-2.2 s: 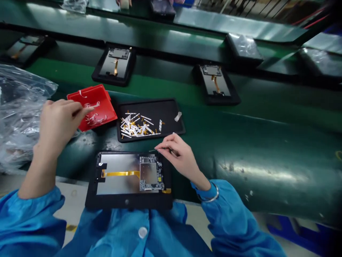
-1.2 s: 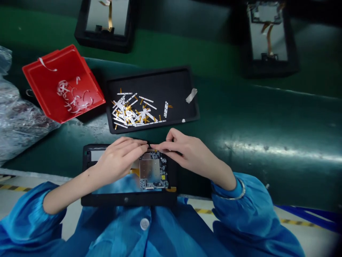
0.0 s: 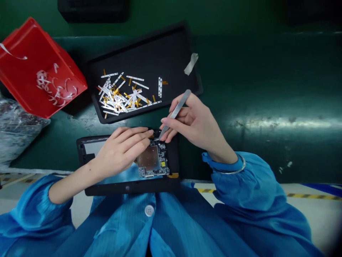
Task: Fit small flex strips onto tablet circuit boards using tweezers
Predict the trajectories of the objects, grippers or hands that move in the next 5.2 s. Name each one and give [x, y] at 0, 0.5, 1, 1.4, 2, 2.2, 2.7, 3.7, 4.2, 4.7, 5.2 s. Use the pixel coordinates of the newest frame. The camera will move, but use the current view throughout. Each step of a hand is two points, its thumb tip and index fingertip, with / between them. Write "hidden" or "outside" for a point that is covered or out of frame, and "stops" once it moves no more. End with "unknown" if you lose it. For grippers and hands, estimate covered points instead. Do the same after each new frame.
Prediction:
metal tweezers: [175, 114] [177, 111] [178, 112] [178, 112] [203, 184] [193, 186] [177, 196] [168, 191] [178, 186] [185, 179] [216, 158]
open tablet on black pad: [128, 161] [128, 161] [128, 161] [128, 161] [125, 156] [124, 157] [121, 161] [121, 165] [122, 163] [122, 163] [124, 171]
left hand: [141, 145]/[149, 145] [140, 145]/[148, 145] [143, 149]/[152, 145] [144, 149]/[154, 143] [159, 179]/[155, 166] [163, 176]/[157, 169] [161, 174]/[159, 175] [159, 172]/[159, 172] [151, 181]/[160, 181] [149, 185]/[162, 181] [115, 158]/[124, 141]
right hand: [161, 120]/[172, 110] [160, 115]/[176, 110] [161, 118]/[178, 112] [160, 119]/[173, 112] [184, 179]/[189, 182] [173, 180]/[179, 185] [170, 182]/[165, 184] [164, 184]/[160, 182] [166, 179]/[167, 182] [162, 176]/[181, 180] [199, 157]/[203, 162]

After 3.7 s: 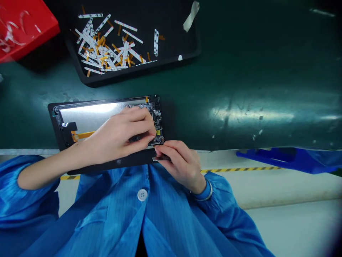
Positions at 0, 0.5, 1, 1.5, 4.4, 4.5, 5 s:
metal tweezers: [162, 158] [172, 152] [179, 144] [211, 117] [249, 109] [246, 108] [244, 116]
open tablet on black pad: [109, 133] [110, 129] [110, 129] [114, 138] hidden hidden hidden
left hand: [154, 137]/[153, 140] [146, 147]/[154, 149] [143, 150]/[155, 150] [101, 123]/[112, 104] outside outside unknown
right hand: [158, 152]/[154, 150] [159, 148]/[161, 150] [156, 144]/[175, 147] [196, 116]/[197, 125] [275, 77]/[250, 96] [274, 78]/[248, 97] [263, 88]/[244, 103]

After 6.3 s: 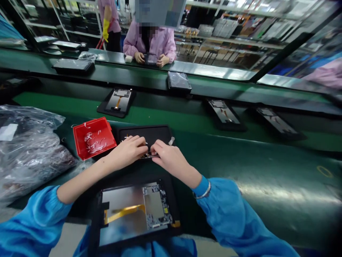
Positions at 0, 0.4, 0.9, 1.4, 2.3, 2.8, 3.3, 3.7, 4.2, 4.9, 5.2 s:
metal tweezers: [155, 153] [162, 167] [169, 171] [168, 180] [172, 172] [171, 166] stops
small flex strip: [149, 154] [151, 163] [153, 174] [153, 180] [154, 179] [158, 182] stops
left hand: [144, 151]/[143, 154] [152, 164]/[146, 172] [124, 151]/[120, 156] [127, 164]/[131, 164] [143, 184]/[151, 182] [147, 185]/[158, 183] [151, 187]/[158, 181] [157, 182]/[158, 180] [148, 198]/[156, 190] stops
right hand: [155, 155]/[154, 153] [148, 172]/[145, 166] [158, 173]/[156, 174] [160, 177]/[157, 181] [163, 173]/[158, 171] [165, 164]/[169, 166] [162, 168]/[168, 166] stops

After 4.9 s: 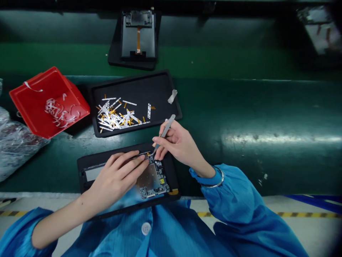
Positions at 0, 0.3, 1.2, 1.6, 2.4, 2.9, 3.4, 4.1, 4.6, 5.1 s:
metal tweezers: [164, 134] [164, 134] [164, 136] [195, 151] [186, 209] [175, 211] [176, 209] [172, 210] [171, 210] [170, 212]
left hand: [137, 171]/[147, 163] [138, 171]/[148, 162] [138, 171]/[148, 161] [140, 174]/[149, 164] [161, 190]/[156, 189] [161, 188]/[157, 190] [160, 191]/[157, 190] [150, 196]/[161, 194] [142, 198]/[161, 194] [148, 203]/[159, 194]
right hand: [152, 138]/[162, 134] [151, 139]/[162, 134] [150, 142]/[161, 136] [190, 141]/[191, 154] [173, 199]/[170, 200] [171, 200]/[163, 197] [170, 205]/[164, 198] [169, 204]/[163, 196] [167, 204]/[163, 196] [169, 201]/[164, 197]

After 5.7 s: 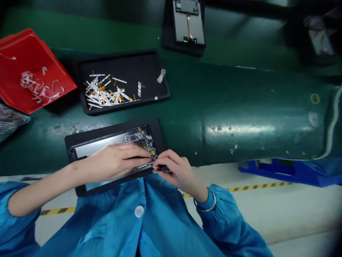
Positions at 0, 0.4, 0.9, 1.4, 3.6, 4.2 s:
open tablet on black pad: [115, 156] [115, 156] [115, 156] [114, 157] outside outside
open tablet on black pad: [188, 23] [188, 23] [188, 23] [188, 23] [186, 30] [152, 23]
left hand: [138, 166]/[151, 163] [139, 167]/[150, 163] [140, 168]/[150, 164] [138, 170]/[151, 168] [155, 22]/[151, 37] outside
right hand: [157, 166]/[155, 166] [157, 165]/[155, 167] [158, 165]/[157, 166] [151, 164]/[158, 162] outside [184, 69]/[186, 53]

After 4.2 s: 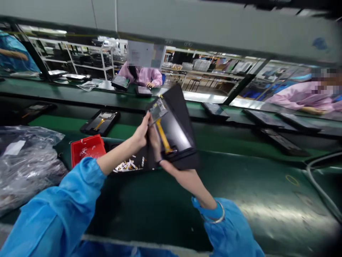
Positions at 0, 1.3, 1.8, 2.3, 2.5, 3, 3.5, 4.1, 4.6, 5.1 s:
metal tweezers: hidden [142, 160] [142, 178] [149, 195] [148, 197] [148, 195] [153, 196] [161, 184] [160, 186] [158, 186]
open tablet on black pad: [153, 143] [118, 225] stops
small flex strip: hidden [131, 163] [129, 174] [136, 190] [135, 193] [134, 193] [137, 194] [142, 194] stops
left hand: [150, 111]/[160, 122] [129, 165]/[127, 170] [129, 173]/[126, 182] [94, 153]/[87, 158] [114, 176]/[116, 177] [126, 190]/[133, 191] [130, 201]/[136, 202] [140, 194]/[140, 191] [139, 191]/[134, 192] [139, 191]/[135, 194]
right hand: [162, 164]/[165, 155] [134, 166]/[137, 165] [131, 176]/[129, 175] [141, 192]/[138, 192] [142, 193]/[137, 195] [144, 195]/[138, 197] [147, 198]/[140, 196] [158, 172]/[158, 182] [156, 174]/[157, 184] [155, 176]/[156, 185]

